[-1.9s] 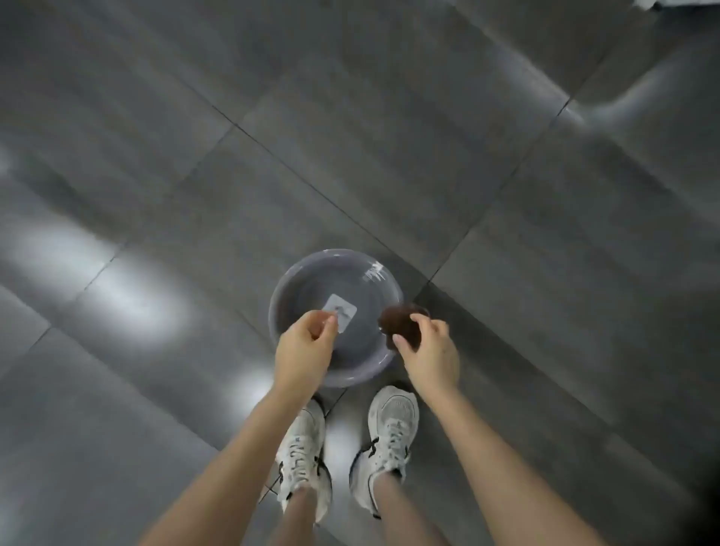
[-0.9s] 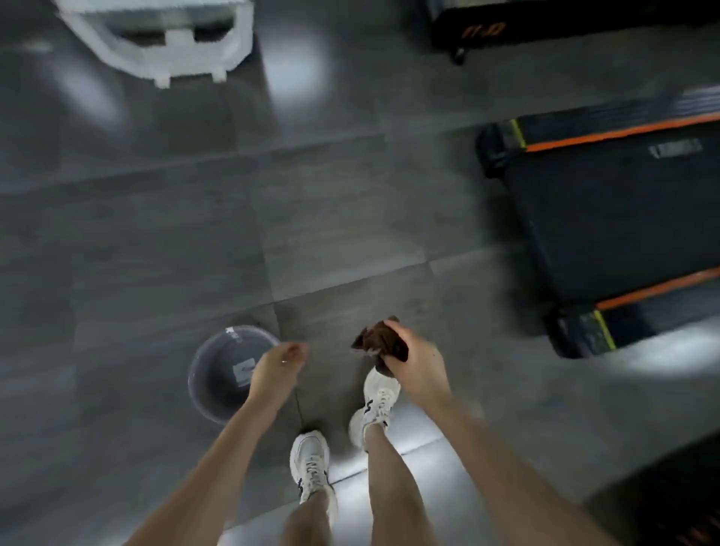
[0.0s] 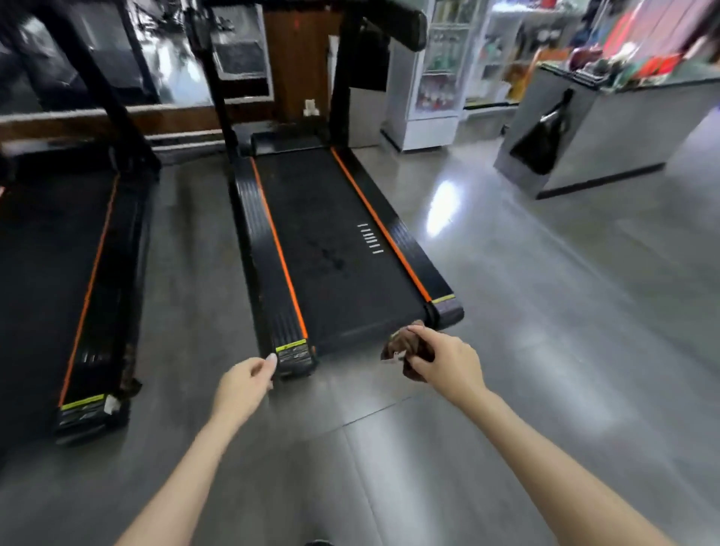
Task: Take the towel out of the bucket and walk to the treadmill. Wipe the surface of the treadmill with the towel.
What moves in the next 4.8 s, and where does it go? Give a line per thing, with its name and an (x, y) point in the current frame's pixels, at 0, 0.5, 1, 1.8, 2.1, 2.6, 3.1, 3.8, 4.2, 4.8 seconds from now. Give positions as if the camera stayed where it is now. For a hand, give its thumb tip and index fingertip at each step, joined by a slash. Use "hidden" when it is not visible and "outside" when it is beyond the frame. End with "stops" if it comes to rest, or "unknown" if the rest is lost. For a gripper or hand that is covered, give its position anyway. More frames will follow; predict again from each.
brown towel with white trim: (407, 349) (525, 246) (559, 172) (478, 98) (447, 88) (393, 94) (353, 122) (333, 169) (327, 172) (311, 157)
left hand: (273, 356)/(275, 384) (445, 243)/(443, 256) (503, 183)/(502, 193) (458, 111)/(462, 118) (437, 97)/(440, 105) (392, 94)/(394, 101) (353, 117)/(354, 125) (340, 169)/(338, 173) (334, 168)/(332, 171) (322, 169)/(319, 171)
right hand: (413, 355)/(402, 326) (528, 249)/(524, 235) (562, 173)/(554, 166) (480, 97)/(472, 95) (449, 86)/(441, 84) (394, 92)/(386, 91) (354, 121)/(350, 123) (332, 164)/(326, 166) (333, 176)/(326, 178) (310, 161)/(303, 158)

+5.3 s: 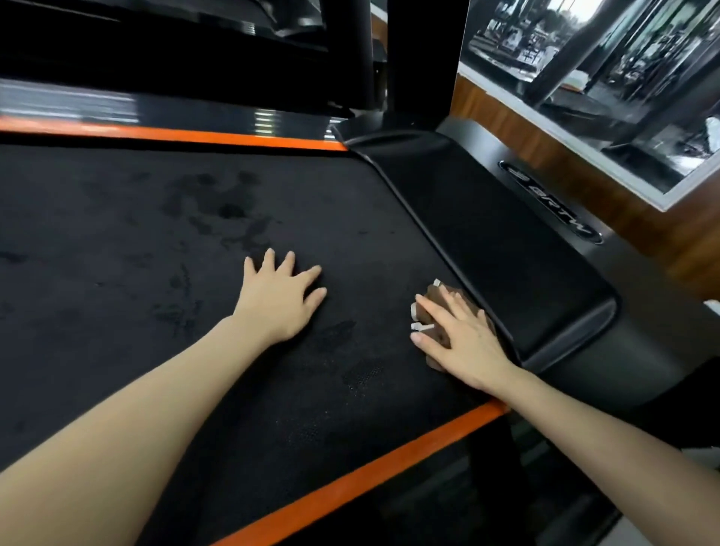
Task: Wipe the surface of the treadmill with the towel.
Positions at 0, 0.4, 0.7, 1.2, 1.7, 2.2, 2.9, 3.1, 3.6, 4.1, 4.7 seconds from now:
brown towel with white trim: (446, 323) (391, 237) (417, 277) (383, 226) (361, 190) (365, 196) (327, 173) (340, 171) (347, 173) (334, 204) (342, 230)
left hand: (325, 286)/(319, 260) (315, 271)/(313, 243) (314, 276)/(307, 258) (310, 245)/(301, 214) (287, 216)/(277, 196) stops
right hand: (411, 331)/(413, 294) (371, 235)/(371, 213) (403, 293)/(403, 253) (363, 225)/(362, 206) (341, 189)/(342, 173) (345, 201)/(346, 180) (299, 169)/(305, 162) (318, 163)/(322, 161) (331, 167)/(338, 162) (323, 218)/(319, 204) (321, 202)/(320, 182)

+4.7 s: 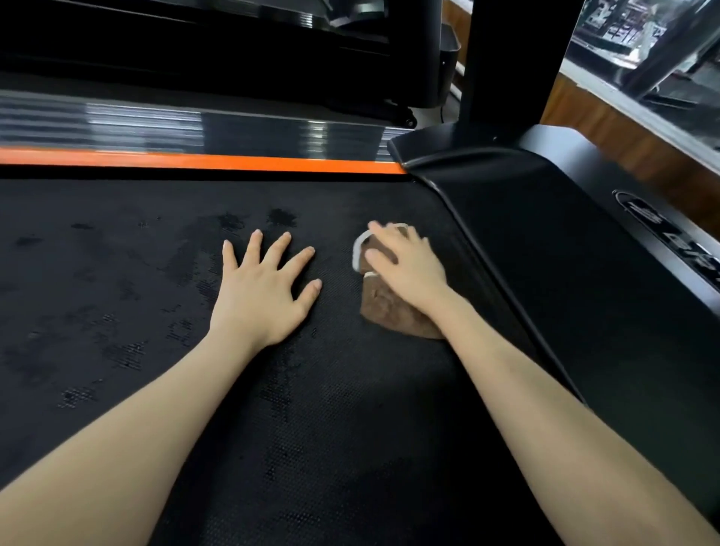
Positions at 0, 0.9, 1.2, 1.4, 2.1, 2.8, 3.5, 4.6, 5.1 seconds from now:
brown towel with white trim: (394, 286) (399, 352) (416, 295) (415, 290) (363, 250) (375, 230) (370, 224) (313, 208) (337, 325)
left hand: (321, 280)/(311, 242) (318, 278)/(310, 241) (317, 277)/(310, 241) (317, 278)/(310, 242) (304, 270)/(296, 234) (259, 262)/(243, 233) (256, 271)/(239, 237) stops
right hand: (369, 250)/(369, 221) (351, 325)/(364, 285) (385, 263)/(392, 238) (364, 283)/(392, 233) (342, 264)/(335, 245) (339, 230)/(340, 212) (352, 214)/(343, 203) (290, 199)/(283, 191) (323, 344)/(301, 334)

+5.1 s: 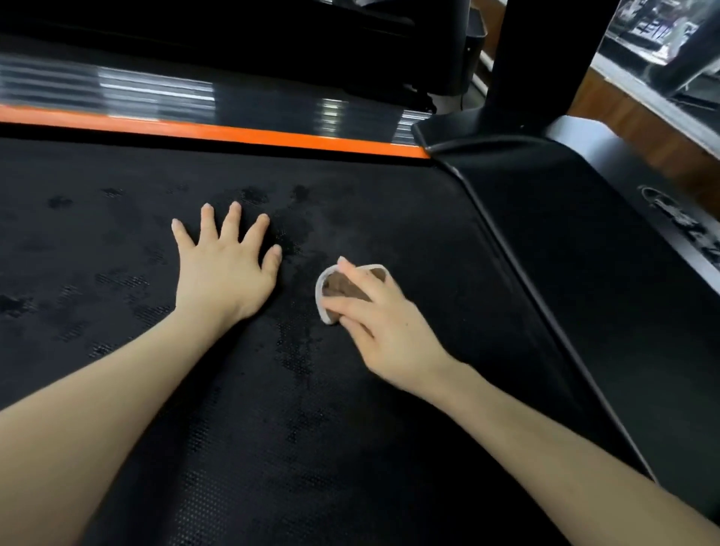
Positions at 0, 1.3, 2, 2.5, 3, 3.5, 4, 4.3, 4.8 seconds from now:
brown towel with white trim: (358, 302) (396, 266) (396, 450) (405, 502) (440, 500) (413, 443) (422, 363) (324, 413) (282, 346)
left hand: (274, 245)/(260, 213) (295, 405)/(280, 360) (296, 397)/(283, 345) (289, 395)/(281, 343) (291, 400)/(281, 346) (292, 400)/(284, 344) (177, 327)/(161, 279) (175, 332)/(166, 285) (175, 330)/(167, 291)
right hand: (343, 320)/(322, 309) (377, 258)/(364, 245) (375, 485)/(341, 468) (394, 529)/(352, 499) (425, 527)/(384, 489) (402, 448)/(368, 433) (398, 366)/(375, 351) (316, 434)/(284, 428) (275, 364)/(251, 367)

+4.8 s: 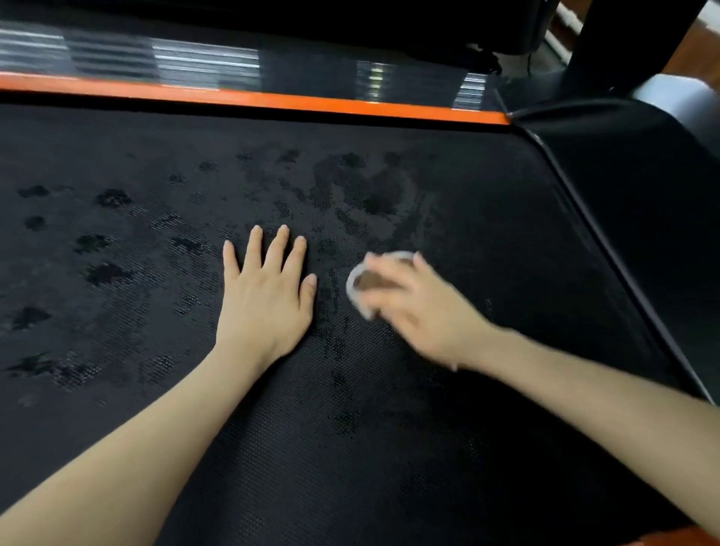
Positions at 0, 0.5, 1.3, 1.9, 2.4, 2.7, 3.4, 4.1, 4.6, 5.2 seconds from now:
brown towel with white trim: (391, 290) (419, 213) (388, 172) (360, 158) (352, 150) (408, 149) (373, 239) (391, 275) (396, 290) (379, 384)
left hand: (313, 273)/(295, 244) (291, 217)/(279, 188) (288, 222)/(275, 210) (286, 221)/(275, 209) (286, 222)/(273, 212) (287, 223)/(274, 211) (284, 220)/(274, 202) (279, 221)/(274, 193) (260, 383)/(254, 334) (258, 384)/(254, 331)
right hand: (387, 304)/(366, 307) (405, 209)/(388, 200) (374, 160)/(359, 157) (342, 154)/(334, 153) (322, 139)/(316, 137) (384, 134)/(381, 135) (354, 244)/(344, 247) (378, 272)/(363, 264) (372, 294)/(356, 282) (351, 396)/(333, 379)

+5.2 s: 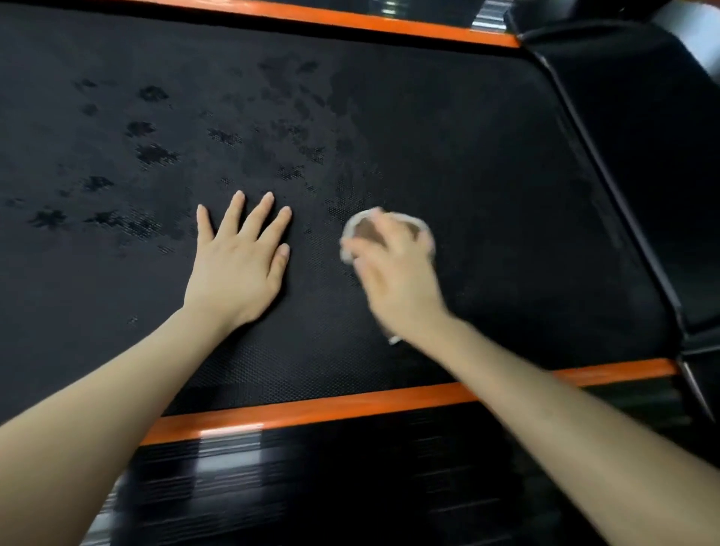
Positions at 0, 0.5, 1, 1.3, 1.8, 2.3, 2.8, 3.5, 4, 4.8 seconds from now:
brown towel with white trim: (386, 250) (380, 295) (410, 289) (380, 183) (376, 176) (334, 120) (313, 116) (308, 87) (306, 71) (297, 54)
left hand: (287, 244)/(281, 211) (282, 242)/(281, 207) (281, 243)/(283, 207) (264, 221)/(269, 199) (215, 167)/(204, 136) (210, 170)/(204, 149) (209, 165)/(204, 152) (194, 119)/(176, 94) stops
right hand: (364, 256)/(348, 248) (356, 318)/(334, 299) (401, 301)/(376, 277) (364, 180)/(351, 163) (352, 175)/(343, 165) (312, 115)/(299, 112) (298, 111)/(282, 107) (284, 84)/(272, 93) (267, 61)/(264, 61) (282, 34)/(279, 28)

